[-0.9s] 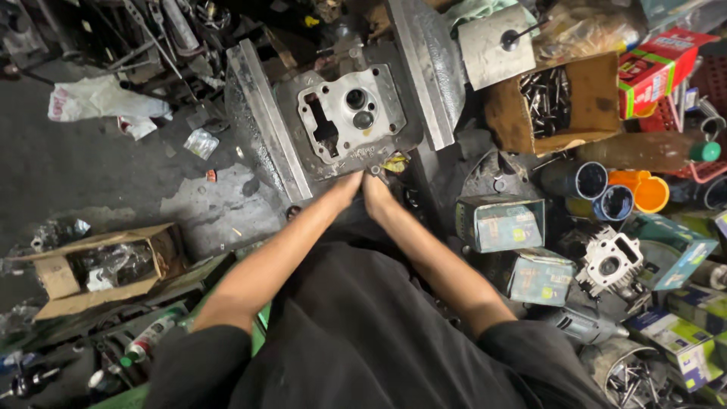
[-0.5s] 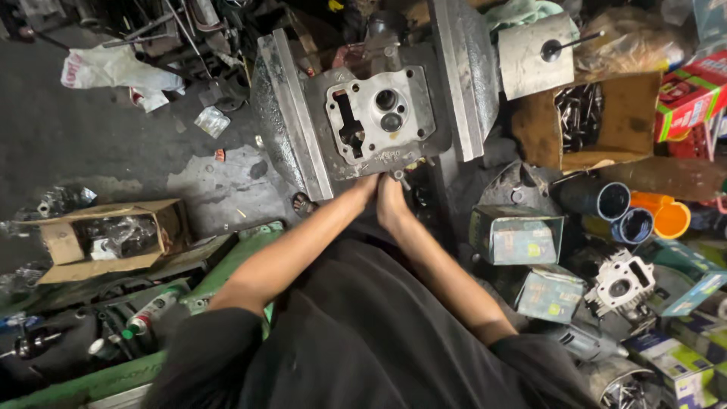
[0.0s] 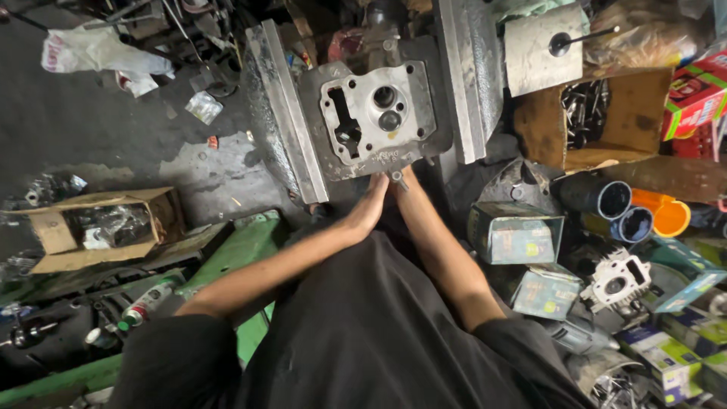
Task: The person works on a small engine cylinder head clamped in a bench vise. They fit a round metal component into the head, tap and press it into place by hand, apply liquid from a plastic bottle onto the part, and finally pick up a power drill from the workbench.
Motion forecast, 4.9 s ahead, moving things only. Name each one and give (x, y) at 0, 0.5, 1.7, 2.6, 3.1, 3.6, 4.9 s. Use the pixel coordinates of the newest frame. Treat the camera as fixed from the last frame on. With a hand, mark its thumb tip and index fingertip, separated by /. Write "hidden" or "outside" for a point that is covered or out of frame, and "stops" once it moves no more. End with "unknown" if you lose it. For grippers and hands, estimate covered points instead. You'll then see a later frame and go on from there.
left hand: (378, 165)/(380, 160) (385, 159)/(382, 152) (377, 146)/(383, 140) (379, 154)/(385, 150) (377, 147)/(381, 149) (381, 146)/(380, 144) (385, 150)/(389, 144)
right hand: (387, 161)/(374, 158) (398, 147)/(382, 139) (391, 117)/(378, 109) (391, 135)/(377, 129) (395, 141)/(381, 133) (391, 135)/(379, 127) (396, 129)/(380, 123)

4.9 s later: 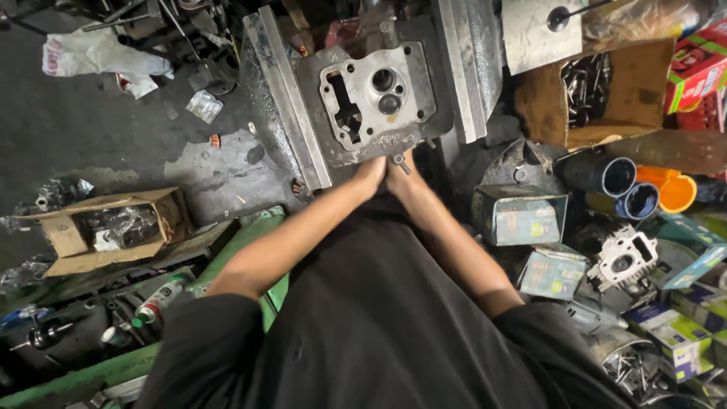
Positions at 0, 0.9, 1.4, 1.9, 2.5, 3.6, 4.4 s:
grey power drill: (588, 317) (588, 317) (588, 317) (588, 317) (588, 317) (588, 317) (560, 300)
left hand: (386, 138)/(389, 133) (386, 140)/(385, 137) (389, 139)/(385, 136) (382, 129)/(383, 127) (387, 112)/(392, 109) (304, 195)/(311, 183) (430, 245)/(437, 229)
right hand: (396, 116)/(380, 112) (392, 122)/(373, 118) (395, 117)/(381, 113) (393, 114)/(379, 108) (388, 118)/(374, 107) (353, 210)/(356, 201) (513, 304)/(537, 311)

